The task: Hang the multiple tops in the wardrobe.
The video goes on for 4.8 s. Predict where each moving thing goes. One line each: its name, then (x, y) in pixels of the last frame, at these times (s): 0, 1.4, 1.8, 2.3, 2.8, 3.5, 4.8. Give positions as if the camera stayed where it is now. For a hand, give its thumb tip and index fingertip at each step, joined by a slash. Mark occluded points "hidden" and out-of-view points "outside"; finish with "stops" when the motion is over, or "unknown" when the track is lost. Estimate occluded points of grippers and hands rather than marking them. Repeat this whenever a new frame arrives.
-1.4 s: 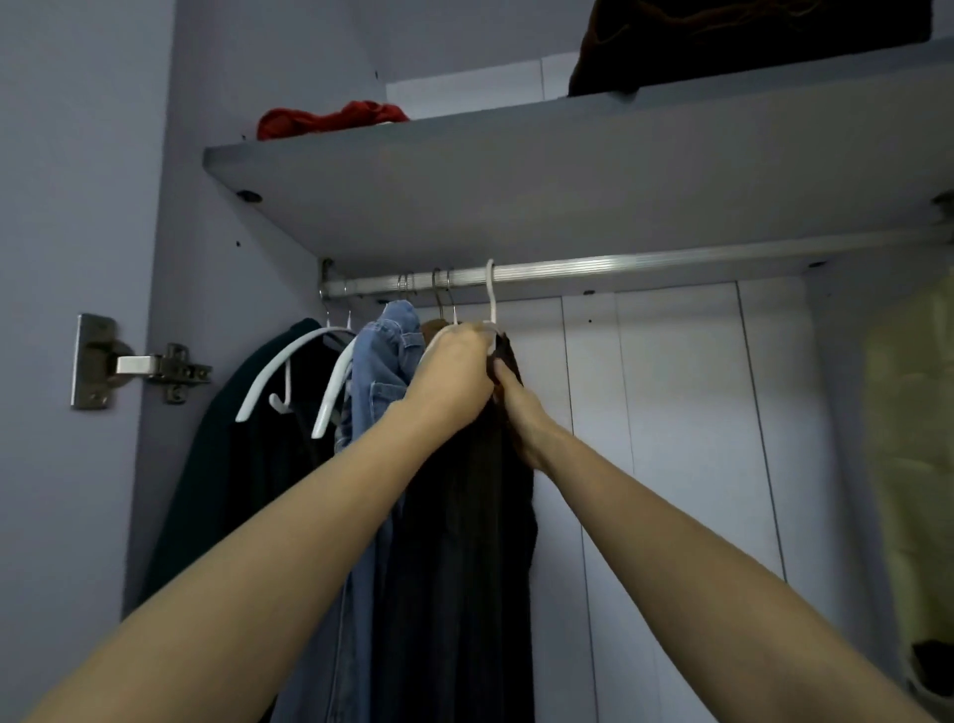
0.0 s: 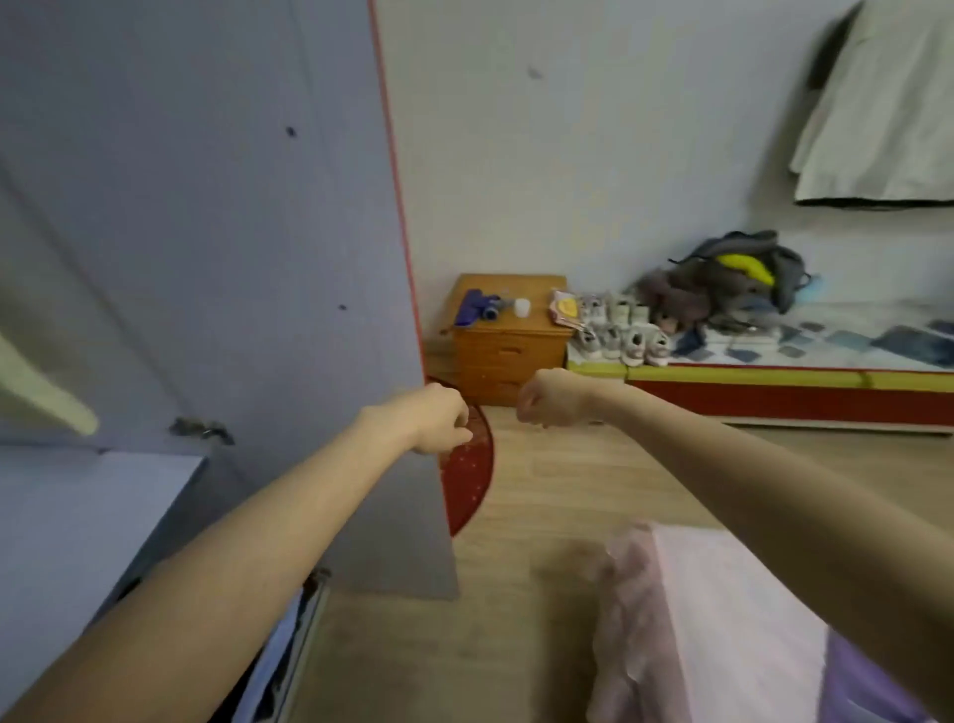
left hand: (468, 432)/(457, 436) (797, 264)/(786, 267) (948, 261)/(939, 266) outside outside outside unknown
right hand: (519, 410)/(523, 418) (852, 307)/(858, 318) outside outside outside outside unknown

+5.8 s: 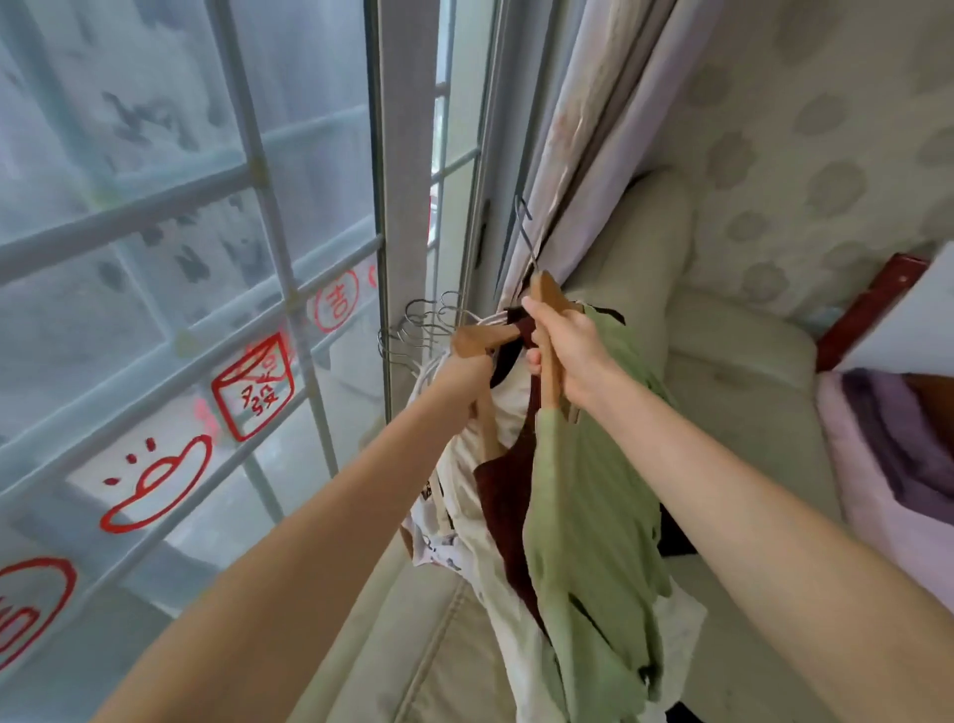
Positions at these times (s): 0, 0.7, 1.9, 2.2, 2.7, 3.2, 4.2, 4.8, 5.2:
green and maroon tops on wooden hangers: (581, 529) (634, 573) (608, 532) (608, 527) (621, 540) (829, 685) hidden hidden hidden
cream and black tops on white hangers: (492, 581) (492, 581) (505, 460) (512, 450) (524, 438) (800, 582) hidden hidden hidden
left hand: (485, 369)/(499, 375) (646, 331)/(688, 327) (473, 333)/(477, 331) (503, 323)/(514, 333) (551, 292)/(565, 307) outside unknown
right hand: (521, 302)/(530, 321) (654, 276)/(645, 299) (568, 311)/(571, 315) (571, 305)/(580, 307) (606, 297)/(608, 302) outside unknown

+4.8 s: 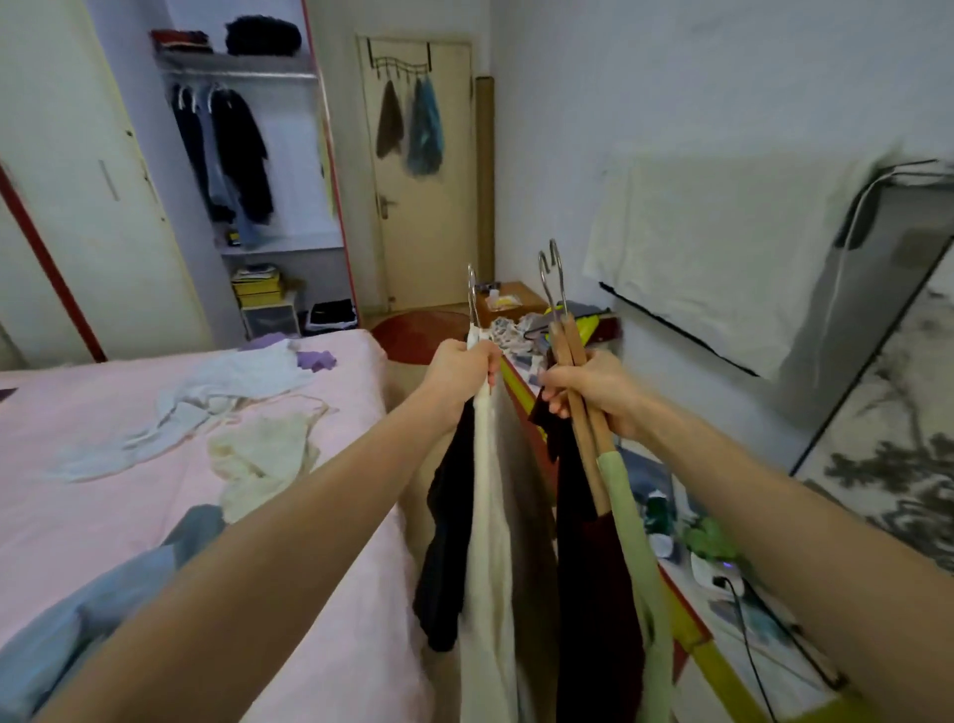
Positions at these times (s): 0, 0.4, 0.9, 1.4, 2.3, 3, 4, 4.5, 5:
green and maroon tops on wooden hangers: (608, 581) (579, 427) (502, 312) (463, 264) (396, 243) (329, 227) (288, 162) (282, 132) (279, 128)
cream and black tops on white hangers: (470, 537) (497, 423) (449, 332) (420, 287) (367, 258) (302, 231) (265, 162) (262, 130) (259, 126)
left hand: (484, 347)/(500, 364) (496, 294)/(504, 302) (448, 242)/(456, 244) (419, 220)/(421, 222) (350, 213)/(353, 210) (285, 177)/(290, 180) (257, 117)/(258, 118) (257, 92)/(259, 95) (253, 87)/(253, 89)
right hand: (538, 381)/(540, 385) (529, 302)/(538, 315) (484, 236)/(484, 250) (441, 210)/(441, 222) (366, 210)/(366, 208) (301, 183)/(301, 181) (270, 115)/(272, 122) (265, 92)/(267, 99) (261, 89)/(265, 96)

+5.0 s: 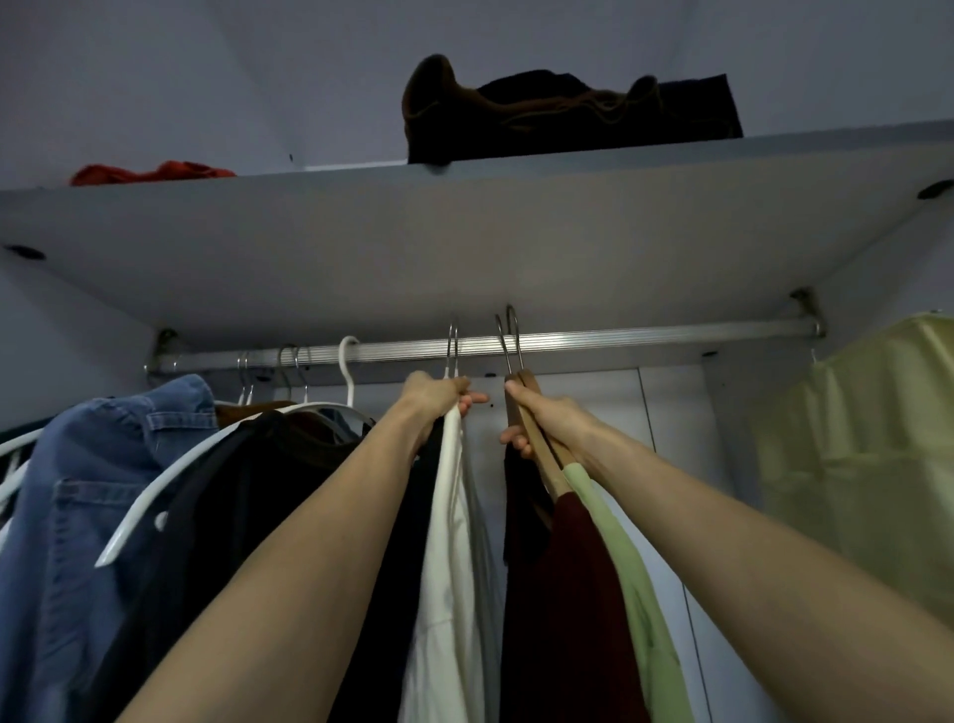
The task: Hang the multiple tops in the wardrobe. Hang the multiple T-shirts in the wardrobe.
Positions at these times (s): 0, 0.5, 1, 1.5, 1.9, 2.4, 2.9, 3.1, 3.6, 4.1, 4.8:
green and maroon tops on wooden hangers: (589, 611) (544, 630) (502, 660) outside outside outside hidden hidden hidden hidden hidden
cream and black tops on white hangers: (444, 581) (446, 604) (321, 662) (250, 490) (194, 706) (194, 706) hidden hidden hidden hidden hidden
left hand: (461, 381)/(458, 393) (459, 418)/(449, 414) (346, 412)/(355, 402) (274, 413)/(282, 424) (303, 446)/(302, 431) outside unknown
right hand: (503, 382)/(509, 419) (475, 433)/(514, 423) (444, 407)/(458, 412) (318, 414)/(349, 411) (335, 452)/(345, 451) outside unknown

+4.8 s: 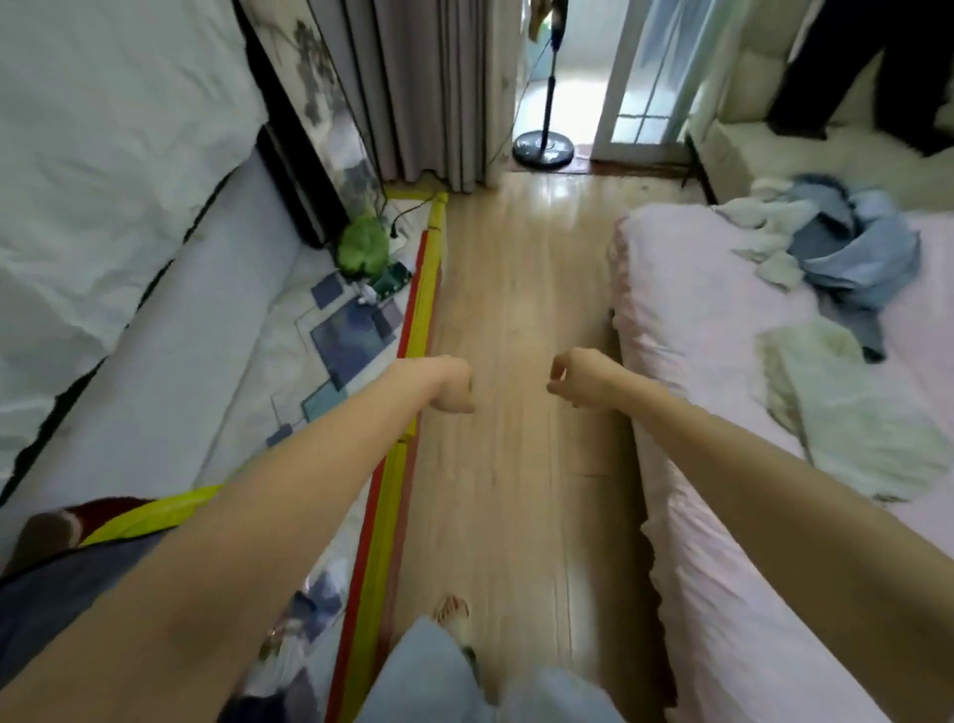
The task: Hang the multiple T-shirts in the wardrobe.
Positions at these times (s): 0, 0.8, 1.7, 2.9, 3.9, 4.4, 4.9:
navy garment and tan T-shirt on white hangers: (850, 60) (850, 60) (850, 60) (880, 43) (886, 52) (882, 44) (889, 41)
white printed and beige T-shirts on white hangers: hidden (822, 34) (822, 34) (822, 34) (822, 34) (821, 31) outside
left hand: (475, 400)/(460, 391) (533, 110)/(525, 115) outside outside outside outside outside
right hand: (547, 382)/(555, 380) (581, 122)/(585, 132) (736, 10)/(738, 22) outside outside outside outside

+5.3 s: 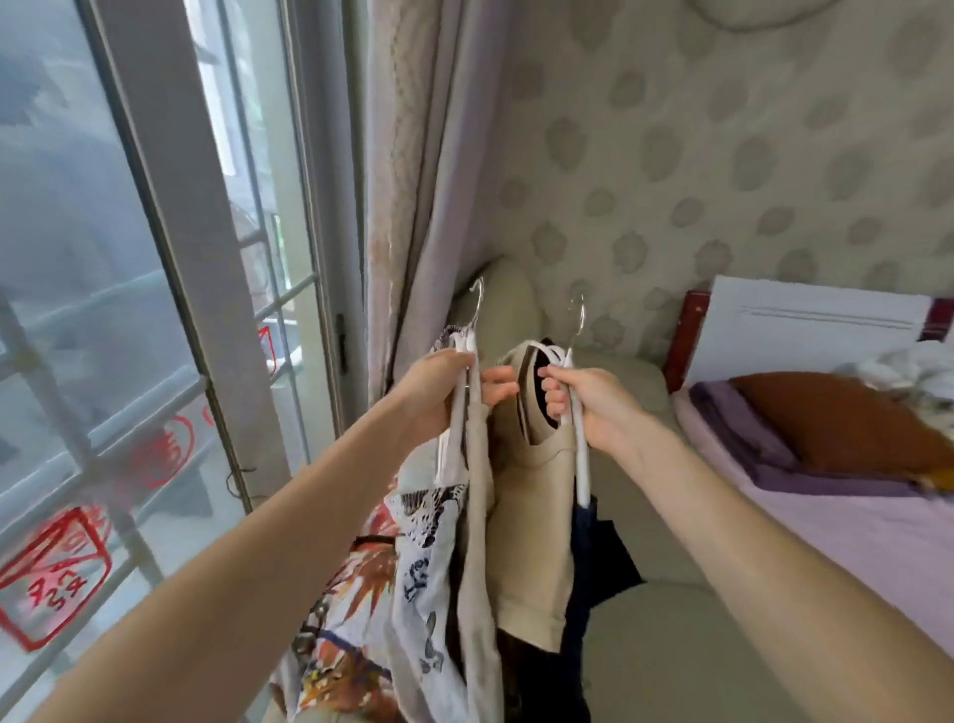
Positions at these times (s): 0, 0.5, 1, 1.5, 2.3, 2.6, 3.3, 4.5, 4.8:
navy garment and tan T-shirt on white hangers: (552, 559) outside hidden hidden hidden hidden hidden hidden hidden
white printed and beige T-shirts on white hangers: (444, 581) (642, 704) outside hidden hidden hidden hidden hidden hidden
left hand: (476, 358)/(485, 360) outside unknown
right hand: (544, 373)/(542, 377) outside unknown

